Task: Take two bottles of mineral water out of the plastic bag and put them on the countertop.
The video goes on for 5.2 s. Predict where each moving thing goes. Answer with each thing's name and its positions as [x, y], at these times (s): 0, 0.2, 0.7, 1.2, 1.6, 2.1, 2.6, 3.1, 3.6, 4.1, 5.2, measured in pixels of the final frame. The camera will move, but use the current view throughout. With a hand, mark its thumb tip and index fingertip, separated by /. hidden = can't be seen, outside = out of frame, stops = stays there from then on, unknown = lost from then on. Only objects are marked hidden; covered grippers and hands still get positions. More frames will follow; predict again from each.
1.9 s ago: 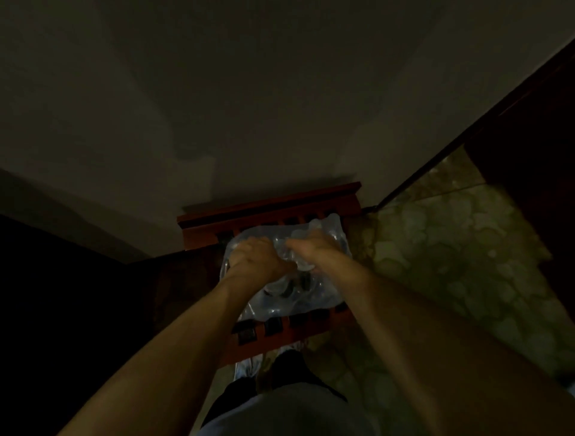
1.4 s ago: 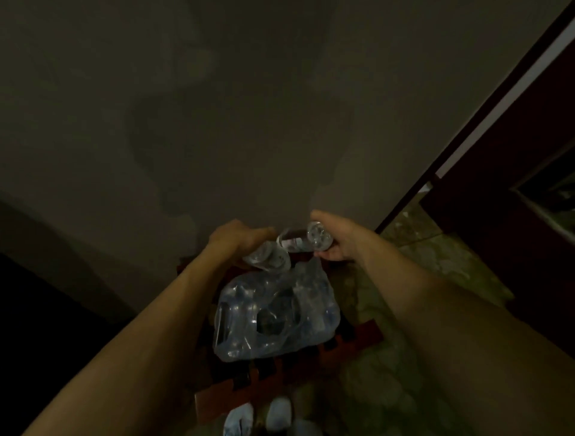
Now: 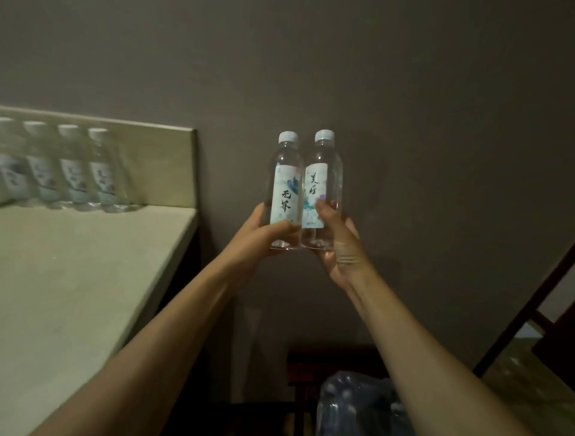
clear water bottle with white cap: [286, 191] [233, 185] [155, 192] [136, 202] [133, 189] [137, 189] [139, 185] [142, 180] [146, 178] [148, 178] [141, 175]
clear water bottle with white cap: [321, 191] [268, 186] [188, 194] [169, 199] [158, 191] [162, 190] [166, 186] [167, 182] [169, 179] stops
left hand: [299, 229]/[290, 206] [238, 217]/[234, 197] [161, 224]/[151, 201] [143, 230]/[125, 208] [135, 213]/[122, 192] [133, 213]/[116, 201] [136, 207]/[118, 208] [139, 203]/[126, 211] [141, 199]/[134, 207] [141, 203]/[135, 207] [138, 197]/[129, 204]
right hand: [310, 204]/[310, 200] [246, 205]/[254, 202] [171, 212]/[194, 200] [151, 219]/[167, 206] [137, 206]/[156, 193] [132, 216]/[168, 210] [142, 211]/[172, 206] [145, 206]/[176, 198] [148, 202]/[177, 195] [151, 201]/[179, 195] [148, 197]/[175, 191]

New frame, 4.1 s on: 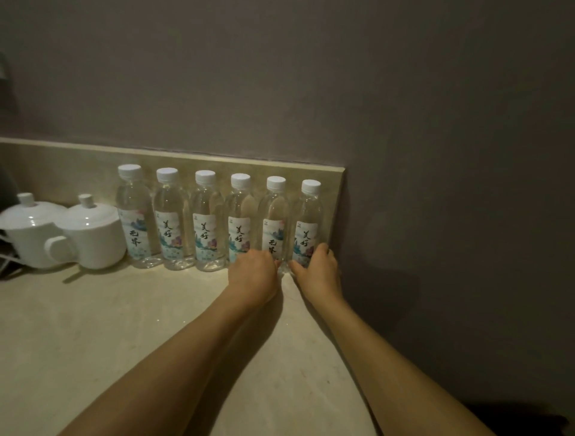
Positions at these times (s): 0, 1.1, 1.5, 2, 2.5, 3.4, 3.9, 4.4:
left hand: [275, 261]/[264, 264] [281, 259]/[265, 265] [309, 265]/[293, 280] [495, 309]/[482, 322] outside outside unknown
right hand: [290, 260]/[316, 249] [291, 257]/[316, 246] [314, 262]/[335, 249] [569, 337]/[565, 331] outside outside outside outside

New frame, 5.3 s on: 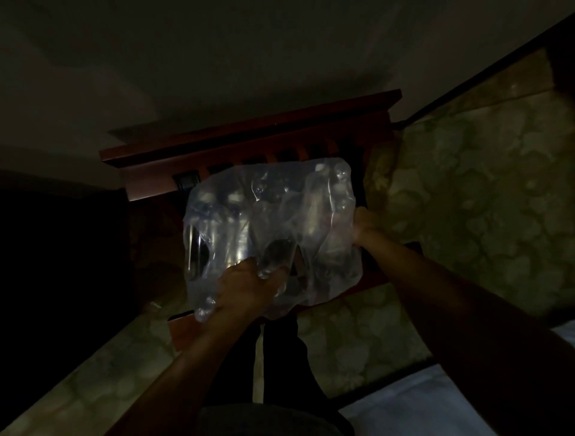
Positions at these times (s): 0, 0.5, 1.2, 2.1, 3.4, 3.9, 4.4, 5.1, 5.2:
clear water bottle with white cap: [275, 259] [271, 261] [269, 262] [262, 265] [252, 271] [252, 272] [266, 271] hidden hidden
clear water bottle with white cap: hidden hidden hidden hidden hidden [374, 213] [420, 207] hidden hidden
left hand: [289, 264]/[273, 275] [284, 260]/[267, 255] [279, 268]/[260, 267] [267, 273]/[246, 284] [257, 279]/[237, 283] [253, 277]/[234, 281] [272, 264]/[240, 276] unknown
right hand: [347, 218]/[350, 222] [336, 228]/[341, 223] [336, 212]/[339, 200] [337, 231]/[336, 233] [335, 230]/[340, 195] [363, 216]/[370, 211] [413, 200]/[439, 184] unknown

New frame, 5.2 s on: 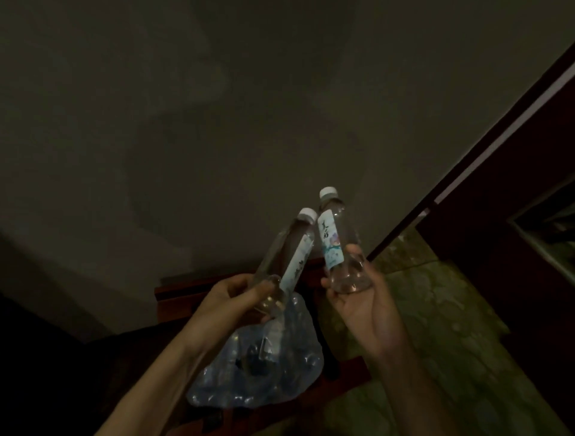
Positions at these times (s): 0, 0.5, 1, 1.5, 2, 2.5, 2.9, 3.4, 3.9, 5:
clear water bottle with white cap: [287, 261] [289, 330] hidden hidden hidden hidden hidden hidden hidden hidden
clear water bottle with white cap: [340, 241] [382, 325] hidden hidden hidden hidden hidden hidden hidden hidden
left hand: [276, 287]/[280, 287] outside/[300, 346] unknown
right hand: [357, 259]/[340, 248] outside/[336, 315] unknown

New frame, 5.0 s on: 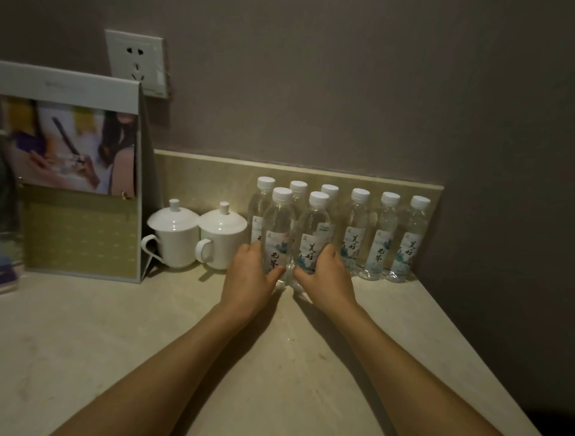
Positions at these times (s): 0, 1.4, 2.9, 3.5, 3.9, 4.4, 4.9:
left hand: [283, 263]/[271, 243] [290, 267]/[268, 244] outside outside outside outside outside
right hand: [292, 263]/[318, 250] [290, 266]/[325, 250] outside outside outside outside outside

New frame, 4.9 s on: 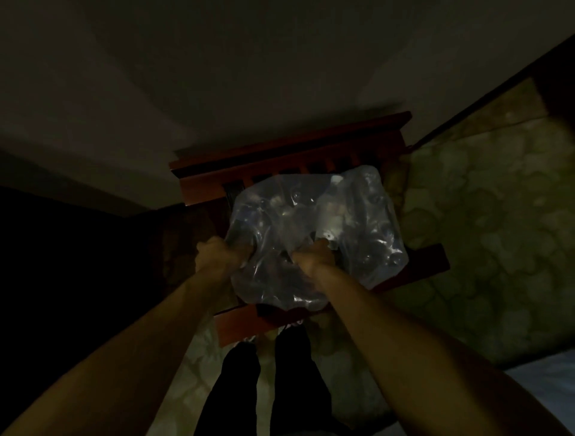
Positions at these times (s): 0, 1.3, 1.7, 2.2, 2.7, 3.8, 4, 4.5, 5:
clear water bottle with white cap: [243, 229] [136, 85] hidden hidden hidden hidden hidden hidden hidden
clear water bottle with white cap: [295, 230] [323, 95] hidden hidden hidden hidden hidden hidden hidden
left hand: [256, 238]/[231, 253] [48, 15]/[105, 106] unknown
right hand: [284, 251]/[309, 242] outside/[348, 85] unknown

